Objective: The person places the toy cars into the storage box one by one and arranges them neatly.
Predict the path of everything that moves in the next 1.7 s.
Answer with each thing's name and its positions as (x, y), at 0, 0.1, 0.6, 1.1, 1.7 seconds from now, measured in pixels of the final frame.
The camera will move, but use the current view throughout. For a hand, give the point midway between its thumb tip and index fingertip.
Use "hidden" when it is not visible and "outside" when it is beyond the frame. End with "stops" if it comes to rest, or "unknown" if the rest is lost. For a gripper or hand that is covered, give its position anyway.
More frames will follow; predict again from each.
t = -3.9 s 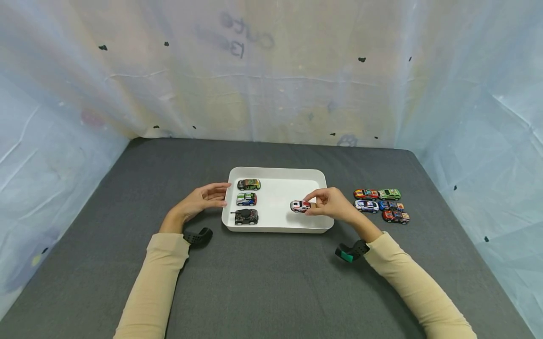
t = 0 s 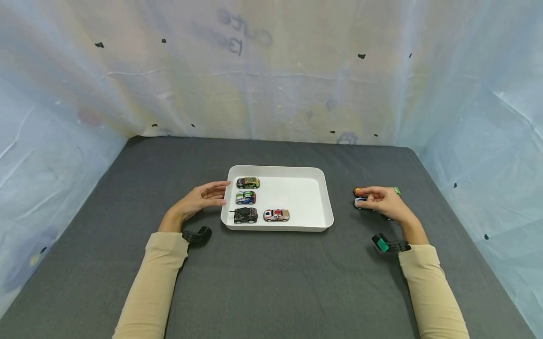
right hand: (355, 199) (356, 200) (367, 200) stops

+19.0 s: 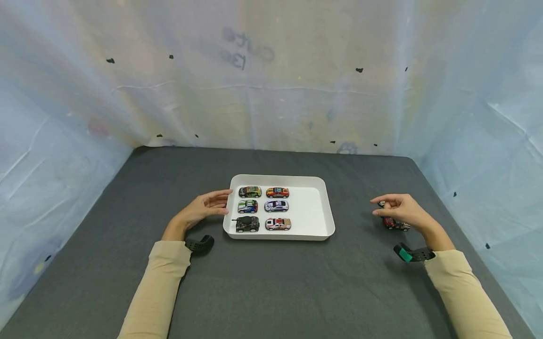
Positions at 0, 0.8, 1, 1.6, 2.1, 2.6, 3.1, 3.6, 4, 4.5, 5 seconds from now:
red and dark blue toy car: (396, 223) (396, 223) (396, 223) (396, 223) (396, 222) (392, 217) (377, 213) (358, 209) (345, 208) (333, 208) (318, 215)
right hand: (370, 208) (396, 221) (397, 222) (397, 222) (397, 223) (392, 219) (376, 215) (357, 211) (345, 211) (332, 212) (317, 217)

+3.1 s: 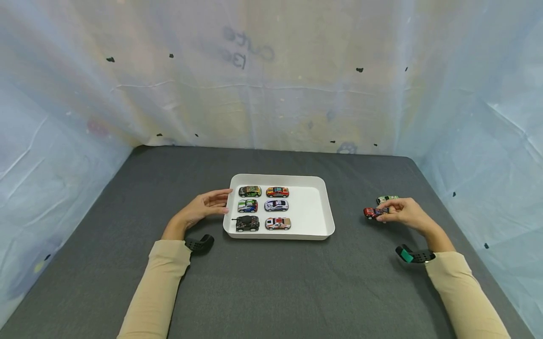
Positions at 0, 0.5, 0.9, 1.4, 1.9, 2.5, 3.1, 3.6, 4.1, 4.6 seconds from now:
red and dark blue toy car: (377, 213) (358, 208) (345, 208) (332, 208) (318, 214) (310, 219) (309, 223) stops
right hand: (375, 215) (357, 211) (345, 211) (332, 211) (316, 217) (306, 221) (305, 225) (306, 225) (316, 213) (351, 197)

